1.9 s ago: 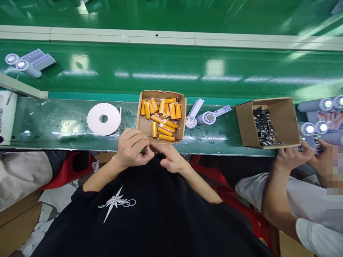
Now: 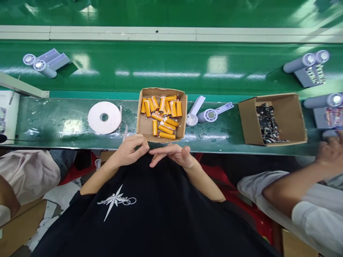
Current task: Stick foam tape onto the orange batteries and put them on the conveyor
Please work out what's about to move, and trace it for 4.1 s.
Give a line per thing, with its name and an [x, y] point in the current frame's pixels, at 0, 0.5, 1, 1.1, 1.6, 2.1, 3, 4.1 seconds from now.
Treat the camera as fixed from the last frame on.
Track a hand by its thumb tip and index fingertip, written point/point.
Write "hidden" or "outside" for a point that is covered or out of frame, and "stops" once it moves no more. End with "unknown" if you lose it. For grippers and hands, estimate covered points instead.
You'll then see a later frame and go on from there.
left hand: [148, 146]/[143, 153] [153, 156]/[145, 166] [165, 180]/[157, 183] [168, 186]/[161, 188] [176, 195]/[165, 194] [166, 179]/[169, 182] [163, 183]/[162, 189] [116, 130]/[107, 115]
right hand: [190, 145]/[147, 153] [180, 163]/[146, 158] [201, 172]/[156, 178] [203, 175]/[160, 184] [200, 183]/[161, 186] [206, 187]/[165, 181] [187, 179]/[159, 193] [160, 177]/[161, 179]

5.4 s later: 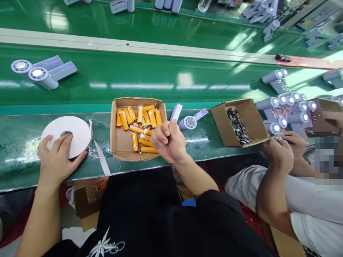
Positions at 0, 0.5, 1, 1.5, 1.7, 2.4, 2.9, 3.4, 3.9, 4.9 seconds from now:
white foam tape roll: [66, 136] [67, 136] [71, 133] [75, 128] [61, 132] [94, 133] [93, 138] [72, 151] [68, 148] [68, 148]
lavender fan housing: [51, 76] [51, 76] [51, 76] [51, 76] [51, 76] [51, 76] [51, 76] [51, 76] [89, 52] [137, 75]
orange battery: hidden hidden hidden hidden hidden [149, 128] [152, 127] [209, 118] [226, 141] [144, 74]
right hand: [176, 114]/[167, 136] [173, 127]/[168, 145] [136, 151]/[142, 147] [119, 191]/[124, 184] [134, 152]/[129, 150] [134, 138]/[139, 124] [136, 130]/[135, 116] [196, 118]/[209, 105] [208, 141]/[210, 132] [142, 85]/[139, 75]

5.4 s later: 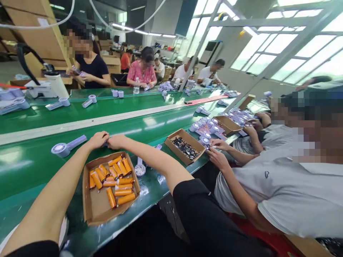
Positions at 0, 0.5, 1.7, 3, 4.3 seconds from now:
white foam tape roll: [62, 230] [36, 242] hidden [92, 207] [51, 231]
lavender fan housing: [119, 143] [138, 143] stops
lavender fan housing: [68, 146] [68, 146] [68, 146] [68, 146] [109, 148]
orange battery: [124, 140] [143, 144] stops
orange battery: hidden hidden [118, 182] [130, 184] [132, 148]
left hand: [110, 134]/[110, 135] outside/[39, 247] unknown
right hand: [113, 146]/[112, 144] [134, 175]/[131, 175] [121, 180]/[123, 177] [134, 180]/[136, 161] [141, 153]/[141, 143]

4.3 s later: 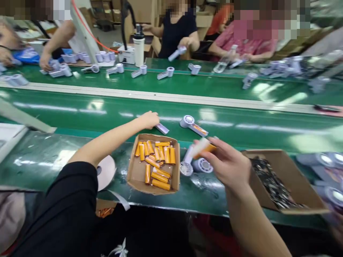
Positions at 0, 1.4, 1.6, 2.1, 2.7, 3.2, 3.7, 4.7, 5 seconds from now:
white foam tape roll: [105, 171] [102, 171] [97, 168] [106, 167] [137, 168] [139, 163] [96, 168] [91, 173] [91, 173]
lavender fan housing: [160, 126] [201, 127] stops
lavender fan housing: [203, 165] [203, 165] [203, 165] [203, 165] [203, 165] [203, 165] [203, 165] [209, 136] [159, 121]
orange battery: [204, 148] [209, 129] stops
orange battery: hidden hidden [166, 150] [165, 182] [169, 172] [177, 167] [299, 166] [234, 180] [224, 179]
left hand: [153, 125]/[155, 127] [108, 157]/[109, 152] [94, 187]/[97, 168] [110, 189]/[110, 172] [130, 184]/[142, 173] [129, 178]/[148, 173] [102, 187]/[107, 172] [193, 133]/[198, 133] [151, 121]/[155, 122]
right hand: [199, 152]/[204, 140] [158, 155]/[154, 150] [171, 144]/[166, 135] [159, 184]/[163, 173] [166, 175]/[170, 157] [172, 173]/[174, 150] [283, 170]/[309, 159] [231, 181]/[241, 175] [220, 178]/[230, 172]

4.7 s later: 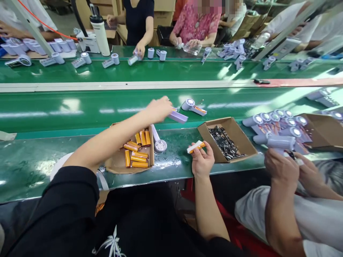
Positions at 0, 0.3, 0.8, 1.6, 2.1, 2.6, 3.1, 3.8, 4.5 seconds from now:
lavender fan housing: [174, 115] [131, 109] [132, 110] [138, 109] [140, 110] [145, 108] [146, 109] [149, 108] [156, 106]
orange battery: [197, 147] [184, 145] [132, 97] [140, 104] [143, 107] [147, 107] hidden hidden [158, 104]
left hand: [162, 115]/[167, 114] [125, 111]/[130, 112] [132, 113]/[132, 112] [136, 114]/[139, 111] [143, 105]/[144, 105] [145, 105]/[147, 104] [148, 105]/[150, 104] [153, 104]/[154, 104] [157, 103]/[158, 103]
right hand: [194, 148]/[202, 142] [186, 147]/[194, 142] [143, 107]/[146, 97] [145, 112]/[142, 107] [146, 114]/[143, 107] [152, 108]/[148, 106] [149, 109]/[148, 109] [154, 113]/[152, 112] [159, 107]/[158, 107]

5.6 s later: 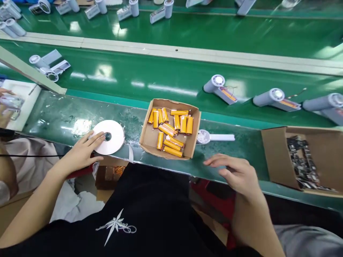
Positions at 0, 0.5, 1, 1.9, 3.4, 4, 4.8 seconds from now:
white foam tape roll: [108, 137] [104, 117] [120, 118] [133, 130] [112, 132] stops
pale lavender fan housing: [212, 137] [212, 137] [212, 137] [212, 137] [221, 96] [219, 84] [202, 95]
orange battery: hidden hidden [163, 127] [173, 136] [259, 157] [253, 153] [214, 92]
left hand: [103, 152]/[109, 139] [114, 144]/[111, 126] [128, 143]/[123, 126] [138, 153]/[139, 138] [214, 107]/[221, 97] [210, 94]/[210, 87] [206, 89]/[205, 90]
right hand: [211, 167]/[210, 169] [140, 185]/[147, 188] [155, 138]/[162, 138] [163, 148]/[166, 130] [264, 161]/[263, 159] [255, 155]/[261, 148] [210, 96]/[210, 87]

